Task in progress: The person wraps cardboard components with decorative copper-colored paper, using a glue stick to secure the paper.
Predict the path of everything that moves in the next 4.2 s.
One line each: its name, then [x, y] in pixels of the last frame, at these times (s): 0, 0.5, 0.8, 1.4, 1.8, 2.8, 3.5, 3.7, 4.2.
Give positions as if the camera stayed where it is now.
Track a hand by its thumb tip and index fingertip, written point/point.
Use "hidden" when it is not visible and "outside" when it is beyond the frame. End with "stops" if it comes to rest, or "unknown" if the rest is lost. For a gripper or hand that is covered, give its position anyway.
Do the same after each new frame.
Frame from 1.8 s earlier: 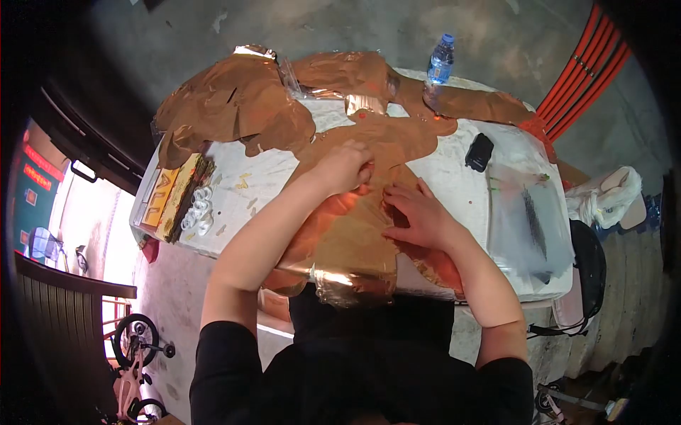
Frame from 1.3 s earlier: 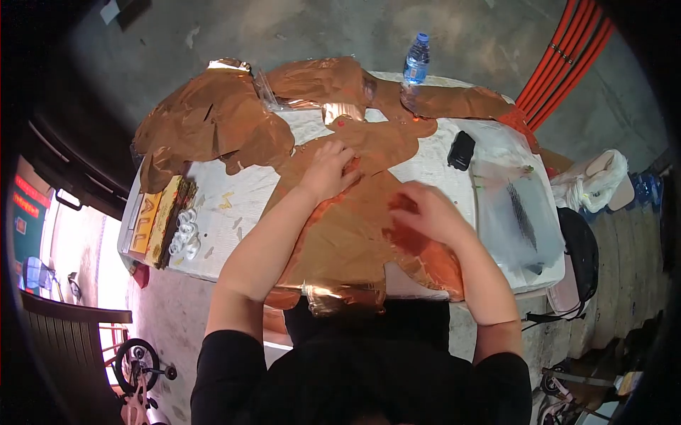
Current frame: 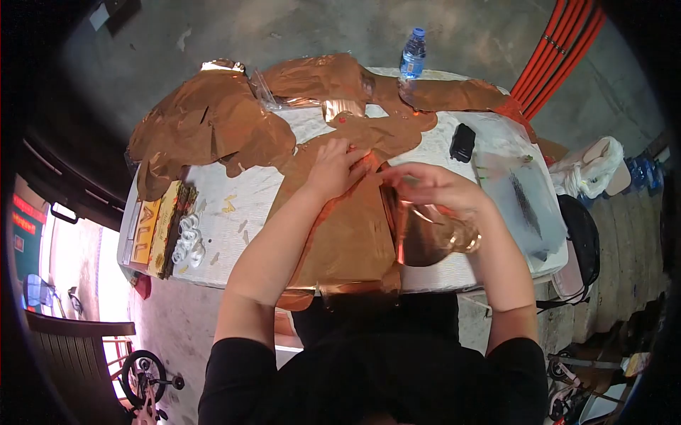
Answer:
copper foil bear-shaped balloon: [356, 210] [361, 211] [361, 210] [352, 193] [351, 213] [348, 217] stops
left hand: [364, 171]/[366, 153] [364, 169]/[366, 152] [364, 170]/[366, 153] [348, 167]/[354, 156] [359, 167]/[364, 151] [353, 166]/[352, 162] [353, 166]/[350, 163] [356, 164]/[354, 161] [355, 167]/[350, 168]
right hand: [406, 202]/[385, 180] [439, 203]/[432, 194] [435, 207]/[430, 197] [305, 223]/[296, 209] [383, 151]/[385, 150] [367, 204]/[360, 179] [372, 286]/[364, 238] [375, 218]/[369, 198] [359, 211]/[365, 172]

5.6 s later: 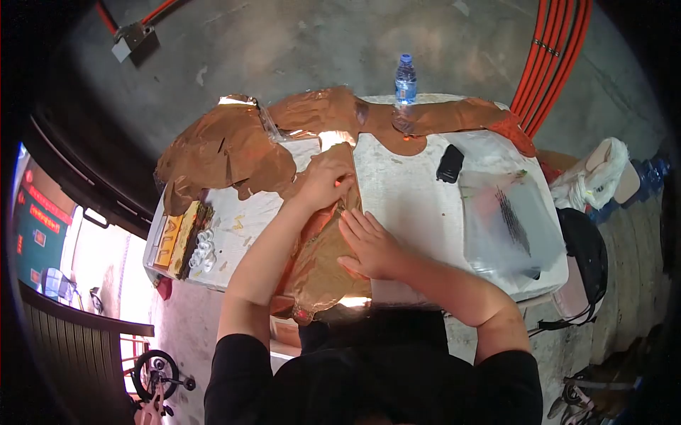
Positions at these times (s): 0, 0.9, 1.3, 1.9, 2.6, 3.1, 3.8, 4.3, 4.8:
copper foil bear-shaped balloon: [328, 234] [322, 235] [314, 242] [314, 247] [312, 244] [317, 246] [329, 241] stops
left hand: [348, 181]/[350, 171] [324, 170]/[321, 161] [267, 265]/[252, 253] [267, 269]/[254, 255] [266, 272]/[256, 262] [279, 293]/[265, 261] [304, 279]/[309, 271] [324, 276]/[320, 239] [318, 268]/[316, 231]

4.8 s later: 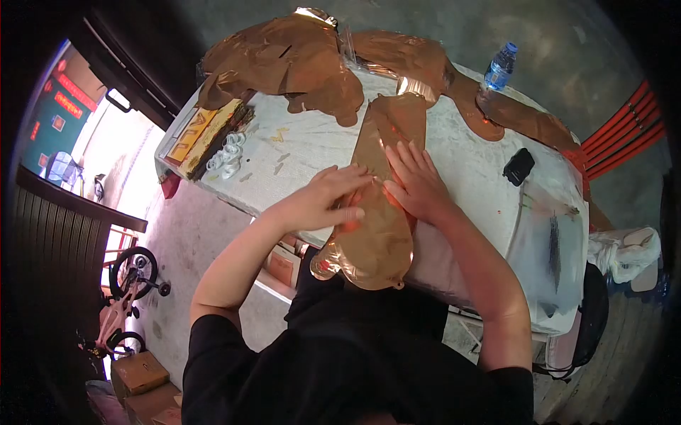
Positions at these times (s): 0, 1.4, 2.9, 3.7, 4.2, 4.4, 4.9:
copper foil bear-shaped balloon: [381, 191] [378, 190] [378, 203] [384, 189] [388, 153] stops
left hand: [360, 215]/[371, 174] [345, 219]/[358, 188] [344, 211]/[356, 203] [348, 202]/[353, 198] [365, 170]/[354, 173] [359, 169]/[354, 167] [362, 183]/[365, 159]
right hand: [389, 183]/[391, 147] [386, 185]/[384, 155] [419, 224]/[397, 195] [403, 223]/[395, 214] [410, 168]/[412, 178] stops

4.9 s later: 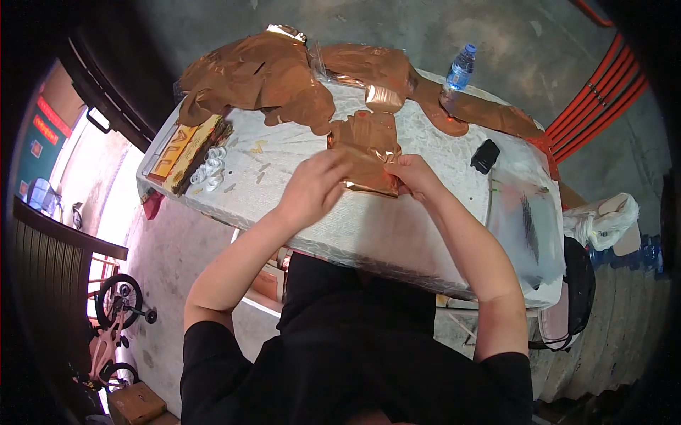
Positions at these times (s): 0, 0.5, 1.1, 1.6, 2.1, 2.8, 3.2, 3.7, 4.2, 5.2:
left hand: [340, 183]/[342, 161] [349, 206]/[357, 177] [314, 178]/[328, 166] [320, 178]/[333, 161] [327, 178]/[345, 166] [334, 181]/[354, 168] [329, 182]/[346, 166] [332, 173]/[343, 157] [333, 188]/[341, 171] [364, 182]/[368, 158]
right hand: [384, 166]/[387, 173] [387, 165]/[394, 150] unknown

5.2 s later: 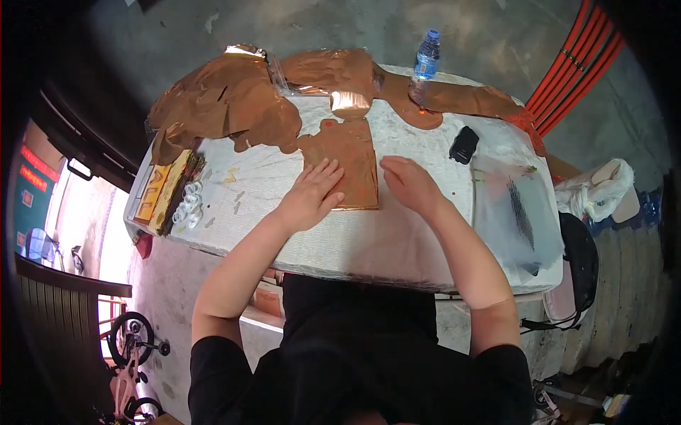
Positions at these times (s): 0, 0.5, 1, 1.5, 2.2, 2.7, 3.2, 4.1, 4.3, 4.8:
copper foil bear-shaped balloon: [343, 166] [342, 163] [340, 166] [339, 165] [338, 164] [339, 176] [340, 187] [344, 198] [343, 195] [344, 206]
right hand: [387, 174]/[381, 161] [386, 186]/[375, 170] [367, 173]/[366, 173] [361, 167]/[370, 154] [357, 164]/[359, 161] [363, 177]/[368, 174] [364, 177]/[368, 179] [370, 191]/[362, 182] stops

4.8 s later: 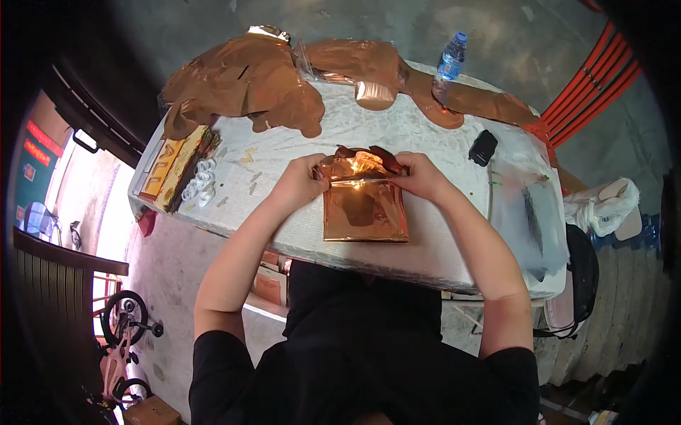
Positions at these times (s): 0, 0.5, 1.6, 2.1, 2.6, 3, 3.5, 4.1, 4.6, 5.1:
copper foil bear-shaped balloon: [364, 195] [367, 211] [364, 214] [361, 215] [354, 213] stops
left hand: [328, 183]/[328, 178] [321, 193]/[330, 187] [347, 235]/[358, 214] [343, 240]/[356, 214] [306, 205]/[312, 198] [320, 202]/[321, 196] [325, 203]/[327, 196] [330, 202]/[333, 193] [331, 201]/[333, 190] [329, 214]/[334, 201]
right hand: [392, 183]/[386, 176] [396, 198]/[393, 194] [376, 207]/[371, 180] [367, 222]/[370, 181] stops

